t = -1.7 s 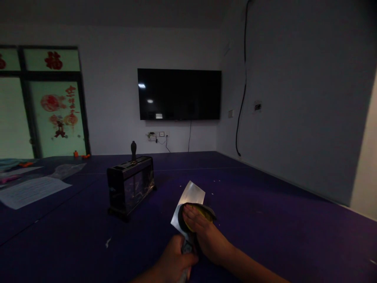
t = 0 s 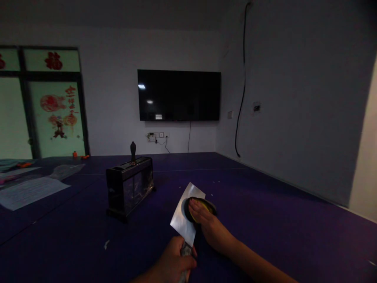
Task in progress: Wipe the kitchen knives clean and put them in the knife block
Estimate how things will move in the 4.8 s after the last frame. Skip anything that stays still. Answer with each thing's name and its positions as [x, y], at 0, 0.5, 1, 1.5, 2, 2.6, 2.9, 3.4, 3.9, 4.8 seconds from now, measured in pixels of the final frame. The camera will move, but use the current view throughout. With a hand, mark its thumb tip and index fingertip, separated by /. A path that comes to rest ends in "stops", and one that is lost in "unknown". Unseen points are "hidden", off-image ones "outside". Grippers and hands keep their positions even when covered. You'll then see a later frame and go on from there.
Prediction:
yellow and gray cleaning cloth: [200, 210] [197, 218] [199, 211] [203, 208] [198, 214] [204, 207] [208, 205] [204, 208] [199, 214] [208, 205]
left hand: [193, 265]/[194, 251] [196, 264]/[193, 250] [196, 266]/[194, 253] [193, 269]/[194, 255] [194, 268]/[194, 254] [194, 270]/[195, 256] [194, 272]/[195, 259] stops
right hand: [202, 222]/[186, 209] [199, 236]/[179, 221] [202, 224]/[185, 211] [206, 220]/[190, 203] [201, 229]/[183, 216] [206, 218]/[191, 202] [211, 214]/[197, 196] [206, 219]/[190, 203] [198, 226]/[181, 214] [209, 214]/[195, 197]

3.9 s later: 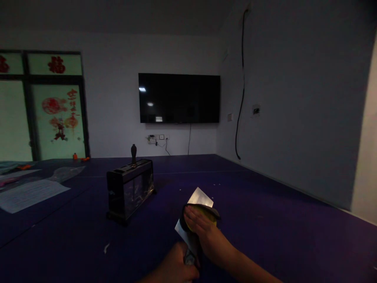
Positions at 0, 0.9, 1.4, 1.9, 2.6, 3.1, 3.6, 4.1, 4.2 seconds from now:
yellow and gray cleaning cloth: [200, 217] [209, 208] [202, 215] [211, 208] [208, 210] [212, 209] [204, 215] [215, 214] [215, 214]
right hand: [199, 229]/[182, 217] [210, 217]/[196, 200] [200, 224]/[186, 212] [210, 216]/[197, 201] [206, 216]/[192, 204] [209, 215]/[198, 199] [201, 224]/[185, 212] [213, 211]/[201, 196] [213, 213]/[200, 197]

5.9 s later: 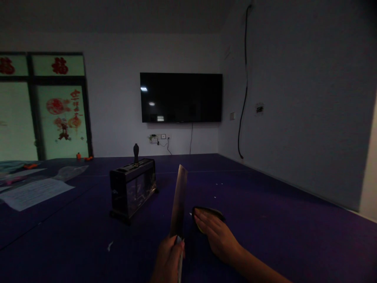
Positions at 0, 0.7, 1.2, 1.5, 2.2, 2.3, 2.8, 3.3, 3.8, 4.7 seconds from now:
steel cleaver: [178, 206] [191, 205] [188, 210] [191, 212] [190, 214] [189, 214] [183, 213] stops
yellow and gray cleaning cloth: [208, 215] [216, 213] [215, 213] [215, 213] [214, 213] [214, 213] [209, 213] [205, 224] [205, 228] [203, 225]
left hand: [189, 250]/[185, 245] [188, 236]/[176, 220] [191, 235]/[184, 233] [193, 239]/[186, 231] [190, 236]/[189, 238] [189, 234]/[188, 239] [178, 223]/[185, 251] [184, 227]/[187, 242] [184, 228]/[185, 243] [182, 230]/[184, 238]
right hand: [206, 229]/[194, 218] [210, 221]/[199, 210] [209, 223]/[195, 211] [208, 224]/[194, 213] [207, 225]/[192, 215] [207, 226]/[192, 214] [213, 220]/[200, 208] [204, 233]/[192, 229] [204, 239]/[192, 235] [204, 233]/[192, 228]

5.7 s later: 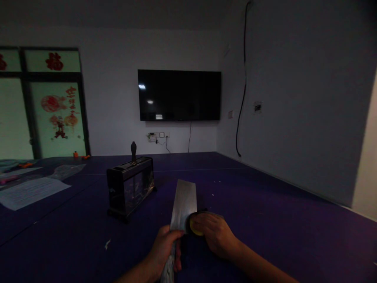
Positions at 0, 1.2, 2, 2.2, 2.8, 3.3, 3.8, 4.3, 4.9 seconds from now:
yellow and gray cleaning cloth: [200, 222] [200, 224] [200, 214] [199, 212] [200, 213] [200, 218] [204, 209] [201, 213] [201, 219]
left hand: [181, 230]/[182, 236] [181, 232]/[182, 236] [182, 235]/[184, 237] stops
right hand: [202, 229]/[191, 227] [203, 232]/[191, 230] [205, 222]/[192, 214] [207, 224]/[191, 211] [205, 221]/[192, 212] [202, 222]/[193, 219] [209, 215]/[196, 205] [207, 219]/[194, 212] [205, 224]/[193, 221]

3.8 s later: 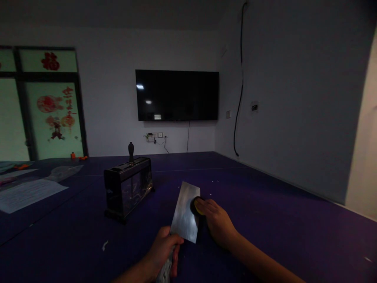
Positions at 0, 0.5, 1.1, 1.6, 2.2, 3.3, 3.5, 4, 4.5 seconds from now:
yellow and gray cleaning cloth: [201, 208] [198, 213] [198, 218] [199, 211] [201, 209] [203, 206] [204, 204] [204, 205] [201, 209]
right hand: [206, 214]/[193, 205] [204, 218]/[192, 212] [202, 223]/[190, 220] [206, 217]/[193, 209] [207, 217]/[194, 206] [208, 212]/[197, 202] [210, 210]/[198, 200] [209, 211]/[198, 201] [204, 217]/[194, 208]

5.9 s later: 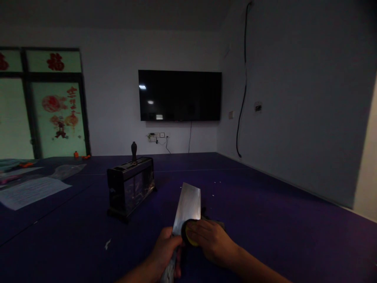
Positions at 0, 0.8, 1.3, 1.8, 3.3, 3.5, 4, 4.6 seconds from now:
steel cleaver: [186, 216] [189, 221] stops
yellow and gray cleaning cloth: [196, 232] [200, 216] [205, 207] [207, 205] [199, 215] [202, 210] [195, 228] [199, 218]
left hand: [184, 238]/[184, 237] [185, 243]/[184, 240] [186, 247]/[185, 244] [183, 252]/[184, 249] [188, 246]/[184, 248] [189, 246]/[185, 246] [186, 245]/[186, 245] [185, 248]/[186, 247]
right hand: [197, 239]/[185, 235] [203, 222]/[192, 214] [211, 212]/[198, 203] [214, 211]/[201, 199] [201, 219]/[191, 213] [205, 215]/[194, 207] [198, 233]/[186, 231] [201, 222]/[190, 218]

